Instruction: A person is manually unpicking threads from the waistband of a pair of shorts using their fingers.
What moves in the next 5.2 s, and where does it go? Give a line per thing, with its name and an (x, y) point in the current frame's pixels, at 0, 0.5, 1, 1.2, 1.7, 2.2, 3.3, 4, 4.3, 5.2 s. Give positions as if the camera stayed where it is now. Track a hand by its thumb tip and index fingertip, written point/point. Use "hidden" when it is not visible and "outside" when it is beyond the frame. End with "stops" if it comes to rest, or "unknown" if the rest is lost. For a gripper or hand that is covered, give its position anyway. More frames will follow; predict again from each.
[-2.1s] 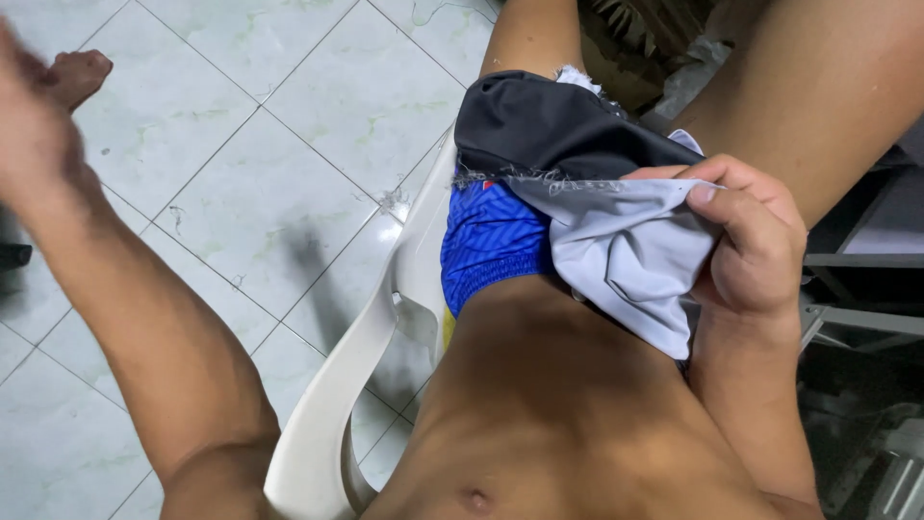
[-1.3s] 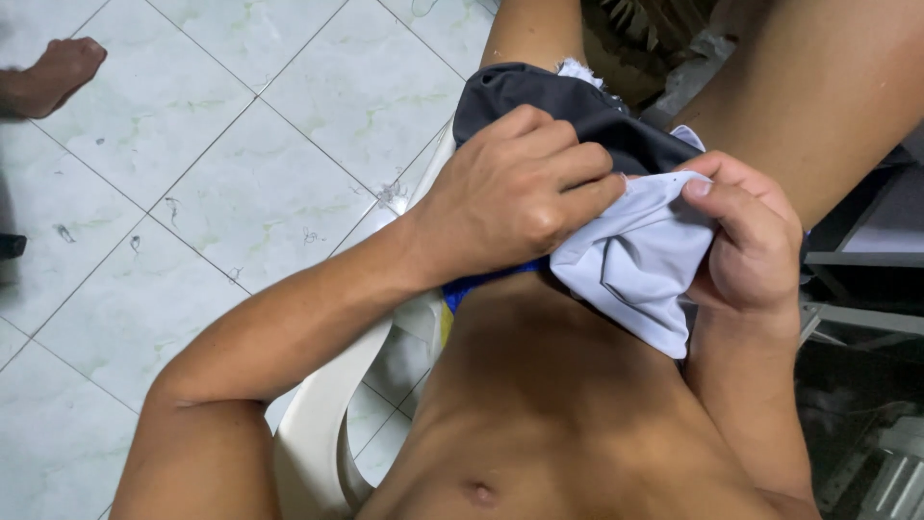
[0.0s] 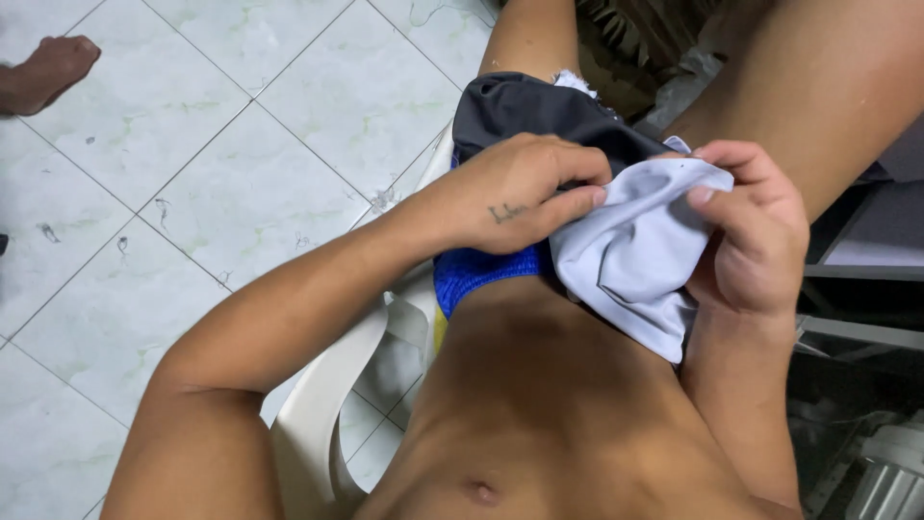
black and light gray shorts: (614, 191) (627, 200) (628, 202) (625, 205) (617, 200) (617, 202) (614, 201) (618, 207) (623, 206) (612, 211)
left hand: (600, 201)/(597, 200) (592, 192)/(587, 194) (596, 208)/(608, 190) (600, 200)/(595, 197) (563, 176)/(553, 165) (593, 185)/(581, 182) (568, 178)/(574, 153) (566, 153)/(567, 169) (610, 208)/(618, 200) (573, 193)/(568, 212)
right hand: (697, 194)/(702, 158) (613, 224)/(604, 222) (609, 221)/(600, 205) (605, 223)/(599, 210) (617, 219)/(604, 197) (628, 215)/(606, 200) (638, 206)/(622, 192) (616, 220)/(611, 211) (619, 212)/(610, 205) (627, 220)/(619, 165)

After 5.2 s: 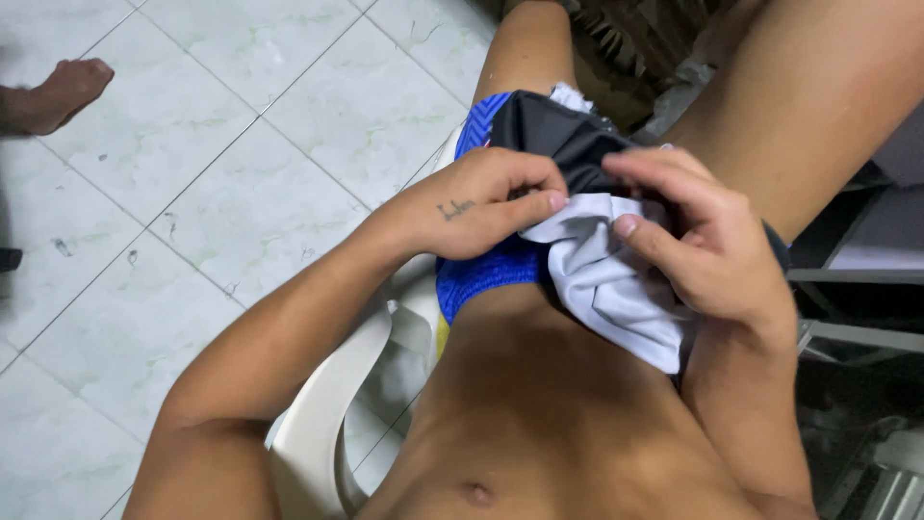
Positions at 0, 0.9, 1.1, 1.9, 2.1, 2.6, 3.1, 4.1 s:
left hand: (565, 197)/(561, 216) (473, 126)/(462, 132) (588, 217)/(569, 192) (575, 194)/(545, 206) (562, 190)/(540, 191) (563, 206)/(545, 212) (528, 171)/(539, 177) (582, 213)/(576, 190)
right hand: (619, 223)/(610, 169) (602, 214)/(588, 193) (596, 217)/(586, 189) (591, 225)/(580, 193) (589, 223)/(577, 190) (600, 216)/(587, 192) (591, 227)/(584, 209) (602, 233)/(584, 233)

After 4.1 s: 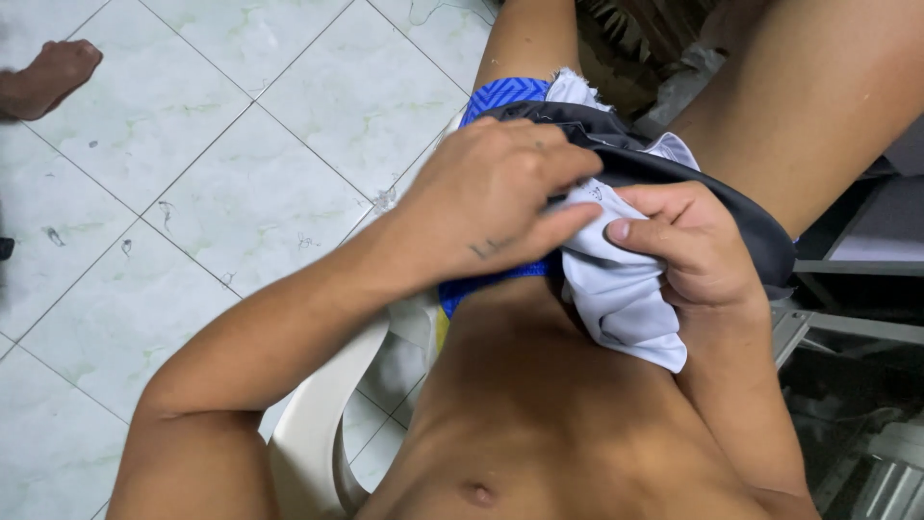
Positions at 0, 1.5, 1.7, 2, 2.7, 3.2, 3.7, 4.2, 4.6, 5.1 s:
left hand: (587, 209)/(582, 185) (529, 161)/(524, 165) (466, 82)/(461, 99) outside/(147, 43) (475, 137)/(489, 89) (466, 92)/(467, 108) outside/(232, 46) (572, 202)/(580, 191) (530, 157)/(530, 163) outside/(227, 31)
right hand: (607, 230)/(589, 229) (614, 230)/(584, 214) (616, 231)/(591, 221) (618, 232)/(592, 218) (622, 240)/(592, 198) (627, 244)/(598, 201) (625, 242)/(601, 203) (629, 238)/(601, 196) (628, 231)/(592, 201) (620, 234)/(591, 202)

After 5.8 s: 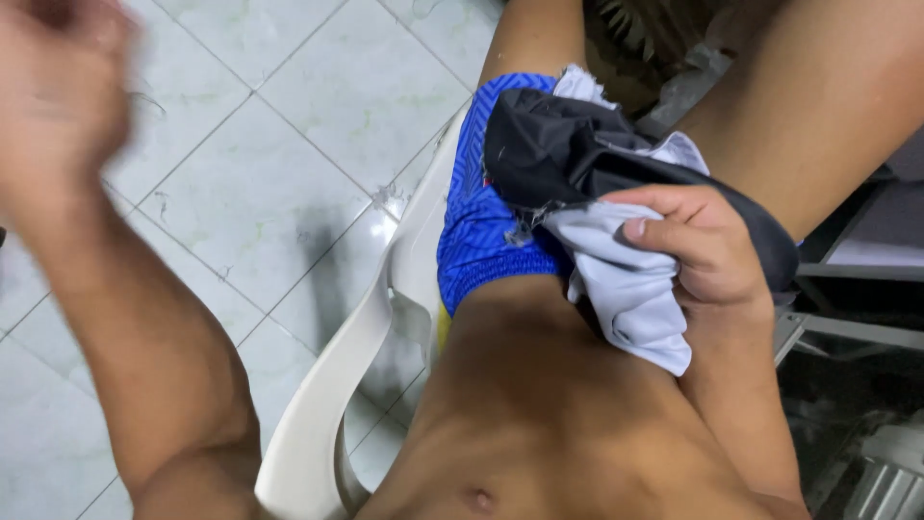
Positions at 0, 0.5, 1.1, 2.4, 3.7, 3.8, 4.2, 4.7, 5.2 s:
black and light gray shorts: (609, 202) (613, 199) (613, 196) (614, 197) (614, 194) (613, 195) (615, 198) (623, 190) (633, 199)
left hand: (139, 41)/(122, 4) (550, 193)/(550, 189) (527, 191)/(518, 197) (537, 181)/(530, 188) (492, 167)/(463, 177) (534, 207)/(532, 173) (547, 184)/(556, 187) (502, 144)/(500, 143) (577, 191)/(578, 186)
right hand: (626, 228)/(603, 198) (630, 206)/(610, 190) (608, 182)/(596, 174) (625, 178)/(613, 168) (659, 166)/(648, 157) (656, 162)/(646, 154) (591, 204)/(605, 129) (586, 212)/(575, 203) (590, 212)/(576, 196)

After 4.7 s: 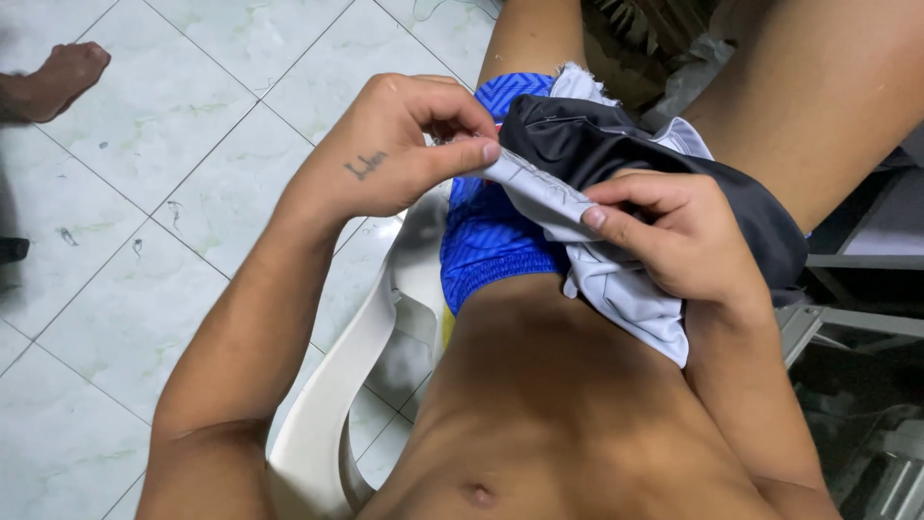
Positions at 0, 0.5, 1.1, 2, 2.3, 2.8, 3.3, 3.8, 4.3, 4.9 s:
black and light gray shorts: (621, 195) (632, 203) (624, 203) (625, 203) (629, 201) (641, 206) stops
left hand: (497, 154)/(495, 153) (573, 198)/(575, 193) (398, 122)/(386, 123) (534, 222)/(538, 218) (536, 221)/(557, 211) (546, 214)/(559, 205) (564, 200)/(558, 209) (524, 154)/(524, 155) (547, 176)/(548, 186) (555, 203)/(551, 214)
right hand: (585, 217)/(575, 208) (590, 216)/(575, 200) (602, 222)/(588, 206) (603, 231)/(589, 228) (573, 260)/(567, 190) (561, 224)/(565, 212) (567, 218)/(571, 207) (581, 212)/(586, 209) (579, 215)/(583, 213) (574, 230)/(577, 210)

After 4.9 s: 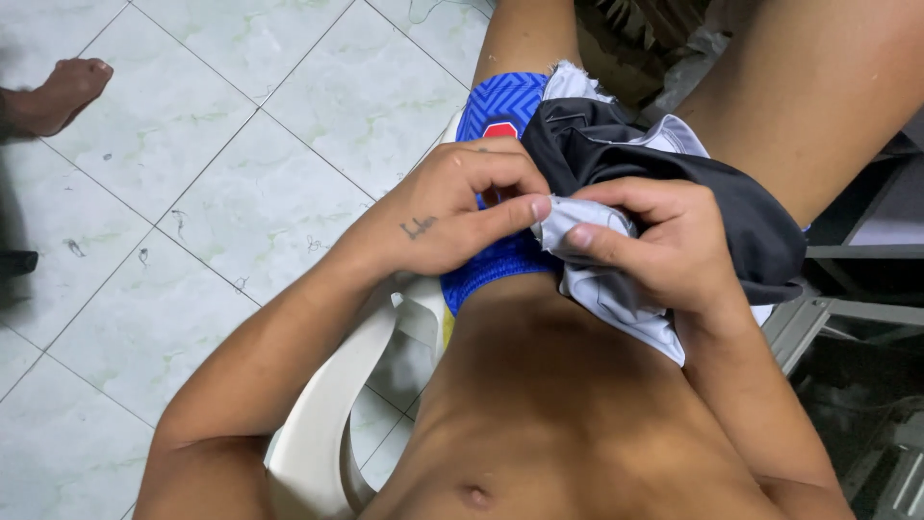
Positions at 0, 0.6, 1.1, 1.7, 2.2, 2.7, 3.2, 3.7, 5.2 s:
left hand: (548, 203)/(546, 215) (553, 210)/(551, 223) (529, 166)/(532, 176) (550, 204)/(553, 209) (558, 221)/(553, 223) (497, 176)/(496, 181) (555, 224)/(564, 222) (578, 229)/(562, 238) (551, 229)/(556, 235)
right hand: (571, 229)/(573, 209) (561, 232)/(562, 216) (570, 219)/(569, 213) (568, 232)/(567, 233) (565, 242)/(562, 245) (584, 242)/(584, 246) (586, 235)/(587, 242) (593, 246)/(591, 255) (609, 246)/(598, 257)

